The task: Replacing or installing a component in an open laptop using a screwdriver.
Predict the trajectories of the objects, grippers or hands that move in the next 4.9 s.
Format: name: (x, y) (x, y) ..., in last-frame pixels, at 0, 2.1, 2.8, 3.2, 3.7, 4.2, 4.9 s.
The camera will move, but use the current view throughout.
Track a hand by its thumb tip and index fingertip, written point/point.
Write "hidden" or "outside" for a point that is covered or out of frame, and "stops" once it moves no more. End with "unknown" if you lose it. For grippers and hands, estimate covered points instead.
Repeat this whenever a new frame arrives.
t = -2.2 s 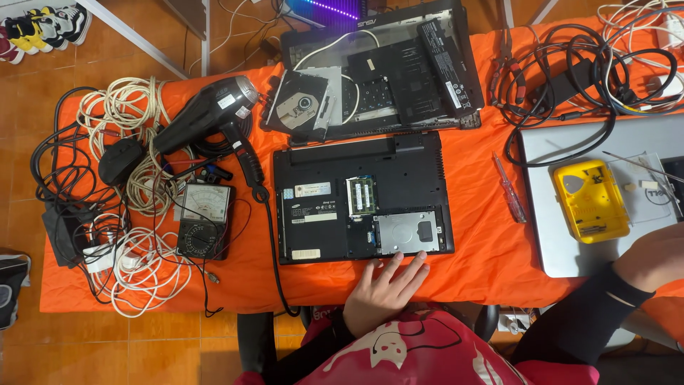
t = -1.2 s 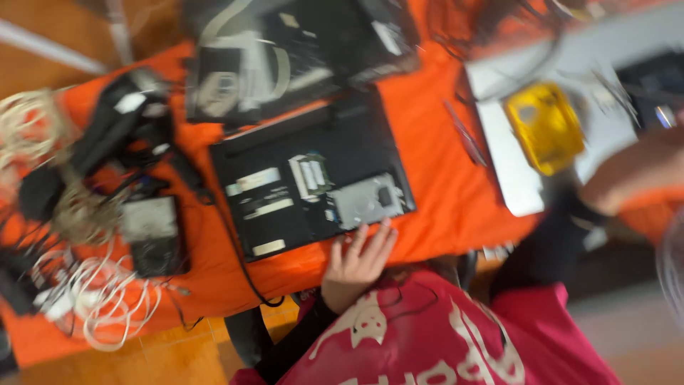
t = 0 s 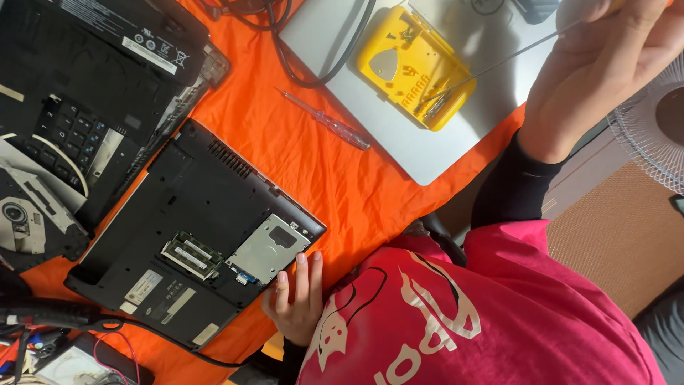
long screwdriver with yellow and red handle: (572, 29) (472, 9) (305, 199) (298, 206) (295, 206) (288, 230) (259, 280)
left hand: (311, 264)/(317, 253) (325, 250)/(320, 228) (324, 246)/(311, 222) (323, 244)/(308, 220) (324, 244)/(309, 222) (324, 245)/(309, 222) (336, 261)/(329, 240)
right hand: outside outside (355, 147)/(346, 121) (322, 158)/(328, 134) (317, 160)/(322, 140) (311, 186)/(316, 167) (257, 330)/(245, 335)

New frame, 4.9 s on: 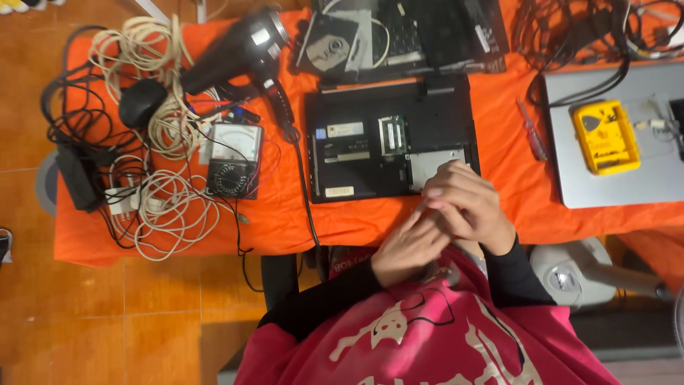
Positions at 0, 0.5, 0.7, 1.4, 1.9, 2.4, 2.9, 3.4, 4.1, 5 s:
long screwdriver with yellow and red handle: (451, 182) (422, 187) (425, 184) (432, 178) (436, 183) (439, 181) (423, 186) (427, 179) (430, 179) (427, 190)
left hand: (435, 246)/(455, 223) (433, 174)/(429, 183) (439, 164)/(432, 180) (447, 170)/(446, 158) outside outside (499, 377)/(548, 360) (353, 174)/(343, 159) (374, 198)/(345, 147) (371, 199)/(334, 144)
right hand: (431, 199)/(437, 189) (424, 189)/(429, 182) (425, 186)/(428, 175) (433, 175)/(431, 163) (438, 180)/(435, 167) (440, 182)/(440, 165) (421, 188)/(426, 173) (425, 177)/(426, 166) (424, 181)/(430, 166) (419, 192)/(421, 178)

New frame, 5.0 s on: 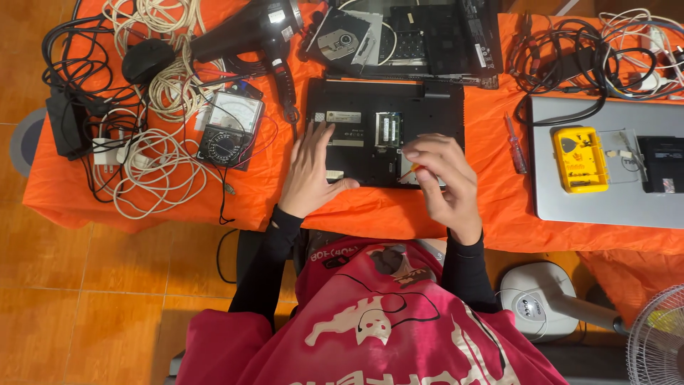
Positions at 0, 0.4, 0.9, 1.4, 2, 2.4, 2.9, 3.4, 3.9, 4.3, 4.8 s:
right hand: (407, 169)/(410, 154) (408, 165)/(408, 152) (416, 161)/(416, 149) (409, 171)/(417, 162) (421, 165)/(420, 155) (421, 162)/(420, 154) (413, 168)/(418, 158) stops

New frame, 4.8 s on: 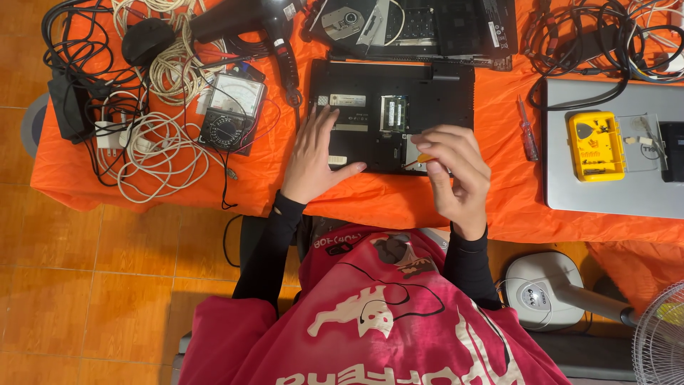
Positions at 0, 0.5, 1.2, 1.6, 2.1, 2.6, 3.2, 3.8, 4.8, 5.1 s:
long screwdriver with yellow and red handle: (423, 158) (425, 155) (425, 158) (422, 158) (427, 151) (428, 150) (481, 146) (671, 210) (667, 250) (659, 253)
left hand: (363, 166)/(333, 110) (362, 165)/(333, 111) (362, 167)/(332, 111) (362, 167)/(333, 112) (362, 167)/(334, 111) (363, 167)/(334, 113) (363, 166)/(336, 109) (336, 152)/(322, 114) (291, 124)/(268, 109) (274, 131)/(264, 116)
right hand: (419, 158)/(420, 147) (429, 155)/(425, 145) (414, 157)/(423, 144) (425, 152)/(424, 144) (427, 148)/(431, 139) (421, 150)/(434, 140) (488, 147)/(527, 119) outside outside outside/(681, 267)

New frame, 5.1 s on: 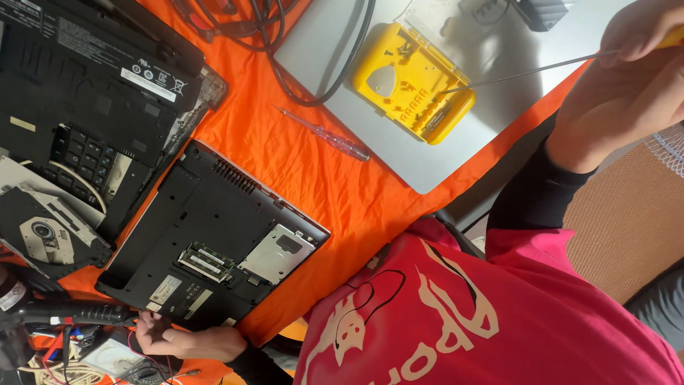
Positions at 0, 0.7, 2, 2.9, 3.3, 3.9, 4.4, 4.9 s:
long screwdriver with yellow and red handle: (598, 56) (585, 72) (575, 56) (578, 42) (561, 66) (546, 84) (557, 76) (417, 137)
left hand: (164, 332)/(144, 320) (154, 329)/(127, 320) (151, 332)/(122, 323) (149, 322)/(128, 313) (160, 313)/(133, 309) (168, 306)/(134, 301) (181, 290)/(136, 293) (201, 280)/(139, 299)
right hand: outside/(634, 55) (666, 48)/(624, 48) (662, 50)/(625, 40) (663, 53)/(624, 47) (647, 71)/(606, 55) (618, 84)/(634, 45) (644, 108)/(597, 74) (481, 159)/(446, 139)

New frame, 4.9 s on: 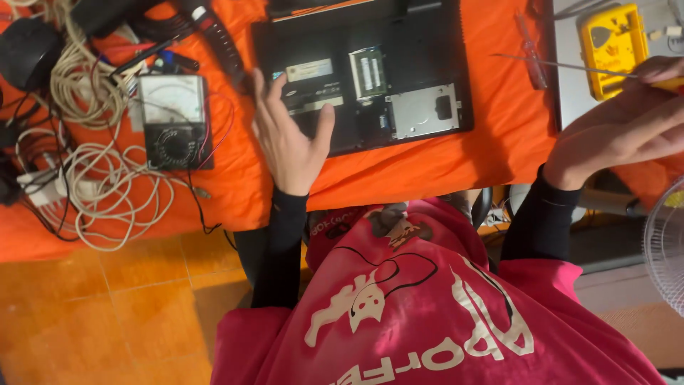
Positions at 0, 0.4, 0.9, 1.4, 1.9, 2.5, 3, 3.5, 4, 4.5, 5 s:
long screwdriver with yellow and red handle: (631, 76) (541, 62) (479, 81) (477, 74) (471, 74) (421, 67) (405, 61) (405, 58) (409, 71) stops
left hand: (327, 106)/(279, 75) (319, 116)/(279, 91) (372, 145)/(308, 94) (372, 145)/(311, 94) (373, 143)/(312, 93) (376, 143)/(313, 90) (373, 142)/(285, 95) (370, 141)/(291, 94) (372, 142)/(294, 94) (373, 141)/(296, 91) (373, 141)/(300, 90)
right hand: outside/(647, 90) (605, 71)/(616, 41) (517, 75)/(514, 60) (517, 68)/(514, 53) (508, 68)/(507, 54) (436, 64)/(438, 34) (406, 55)/(405, 21) (409, 56)/(400, 23) (415, 73)/(411, 32) (410, 71)/(410, 31) (414, 70)/(410, 37)

